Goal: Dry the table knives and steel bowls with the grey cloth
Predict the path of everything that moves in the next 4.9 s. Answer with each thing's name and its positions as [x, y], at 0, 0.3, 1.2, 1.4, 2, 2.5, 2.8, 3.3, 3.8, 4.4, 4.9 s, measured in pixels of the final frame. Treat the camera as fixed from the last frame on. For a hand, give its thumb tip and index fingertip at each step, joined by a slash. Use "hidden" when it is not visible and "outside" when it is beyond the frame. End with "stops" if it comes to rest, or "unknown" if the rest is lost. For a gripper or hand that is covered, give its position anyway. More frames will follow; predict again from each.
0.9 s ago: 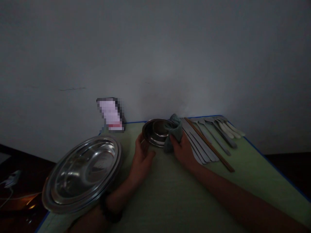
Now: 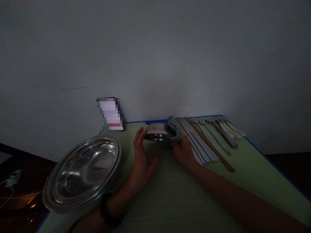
grey cloth: [174, 129] [174, 130] [171, 131] [170, 132] [172, 132] [171, 134] [169, 134] [171, 129] [174, 132] stops
left hand: [155, 154]/[146, 131] [155, 153]/[141, 129] [154, 151]/[144, 127] [152, 150]/[142, 127] [152, 149]/[141, 130] [153, 151]/[142, 134] [158, 156]/[157, 135] [154, 152]/[143, 128] [155, 148]/[150, 131] [155, 151]/[145, 128] [157, 148]/[142, 129]

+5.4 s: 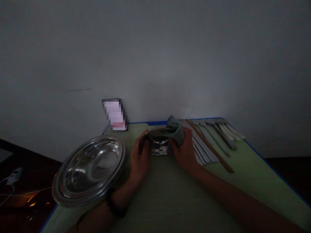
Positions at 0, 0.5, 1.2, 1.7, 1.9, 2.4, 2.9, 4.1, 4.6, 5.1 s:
small steel bowl: [158, 141] [170, 141] [169, 129] [170, 107] [161, 123] [166, 135] [156, 123] [160, 120] [170, 102] [161, 111]
grey cloth: [174, 131] [175, 124] [176, 114] [177, 117] [177, 118] [168, 117] [174, 118] [174, 112] [178, 112] [176, 119]
left hand: [149, 141]/[149, 133] [158, 134]/[161, 136] [162, 119]/[156, 131] [166, 108]/[159, 103] [158, 117]/[152, 127] [158, 123]/[153, 137] [154, 115]/[153, 120] [161, 115]/[163, 106] [162, 103]/[159, 86] [153, 112]/[153, 90]
right hand: [173, 138]/[175, 127] [178, 119]/[174, 119] [174, 110]/[173, 106] unknown

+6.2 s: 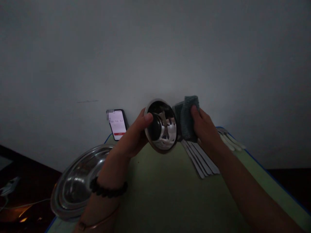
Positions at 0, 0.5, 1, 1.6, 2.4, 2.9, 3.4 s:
small steel bowl: [161, 126] [157, 126] [153, 125] [149, 118] [151, 121] [153, 122] [143, 120]
grey cloth: [187, 118] [188, 117] [174, 122] [154, 128] [144, 157] [158, 136] [161, 129]
left hand: [153, 113]/[162, 109] [153, 115]/[156, 109] [150, 114]/[153, 107] [144, 106]/[151, 104] [146, 107]/[154, 107] [147, 108]/[156, 110] [137, 102]/[149, 106]
right hand: [193, 105]/[185, 109] [206, 101]/[186, 105] unknown

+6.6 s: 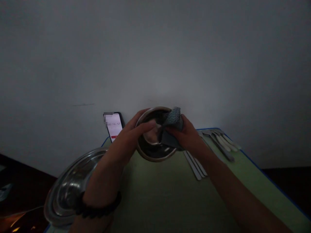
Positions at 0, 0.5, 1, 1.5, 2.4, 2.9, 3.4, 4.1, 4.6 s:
small steel bowl: [157, 134] [160, 137] [157, 135] [158, 170] [160, 170] [161, 138] [156, 142] [153, 122] [155, 147]
grey cloth: [172, 127] [174, 125] [172, 126] [160, 145] [162, 145] [171, 127] [169, 135] [160, 140] [169, 134]
left hand: [157, 121]/[158, 112] [160, 120]/[165, 114] [153, 126]/[156, 119] [151, 151]/[149, 159] [153, 144]/[152, 154] [152, 124]/[150, 132] [150, 131]/[145, 138] [140, 115]/[139, 126] [150, 138]/[150, 144]
right hand: [167, 128]/[169, 120] [168, 125]/[173, 121] [168, 127]/[168, 125] [163, 147]/[160, 142] [160, 149]/[161, 141] [165, 125]/[169, 129] [164, 136]/[164, 128] [158, 131]/[158, 143] [164, 136]/[163, 132]

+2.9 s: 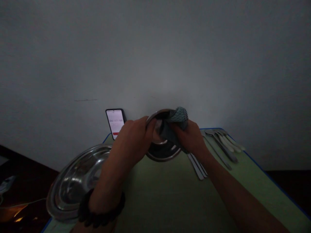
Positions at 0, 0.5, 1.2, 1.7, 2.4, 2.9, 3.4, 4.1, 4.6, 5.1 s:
small steel bowl: [164, 135] [159, 139] [157, 119] [158, 145] [164, 137] [156, 149] [170, 120] [168, 123] [170, 128] [170, 125]
grey cloth: [175, 125] [172, 133] [163, 138] [173, 132] [180, 127] [173, 140] [179, 129] [181, 127] [184, 124] [187, 125]
left hand: [156, 121]/[153, 129] [153, 129]/[148, 135] [143, 111]/[142, 123] [153, 135]/[152, 141] [167, 131]/[164, 133] [151, 139]/[154, 144] [166, 121]/[166, 121] [156, 123]/[159, 118] [168, 120]/[166, 117] [159, 120]/[163, 117]
right hand: [169, 123]/[172, 127] [167, 133]/[167, 126] [161, 129]/[161, 140] [167, 134]/[166, 129] [174, 129]/[174, 125] [165, 133]/[168, 137] [172, 124]/[173, 118] [174, 119]/[172, 122] [174, 123]/[175, 119] [179, 117]/[176, 120]

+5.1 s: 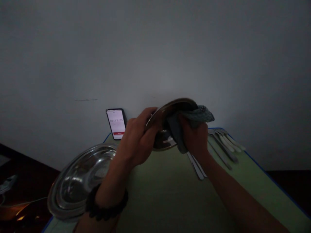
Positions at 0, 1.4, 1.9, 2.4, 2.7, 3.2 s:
small steel bowl: [170, 124] [170, 116] [160, 141] [162, 151] [162, 150] [158, 150]
grey cloth: [188, 124] [176, 131] [187, 118] [184, 126] [192, 120] [185, 119]
left hand: [159, 119]/[164, 116] [164, 124]/[159, 112] [155, 147]/[156, 143] [153, 147]/[152, 143] [151, 146]/[149, 141] [147, 147]/[144, 141]
right hand: [180, 116]/[176, 119] [170, 124]/[167, 124] [188, 110]/[185, 107] [192, 113]/[175, 112] [211, 106]/[184, 102] [187, 117]/[173, 114]

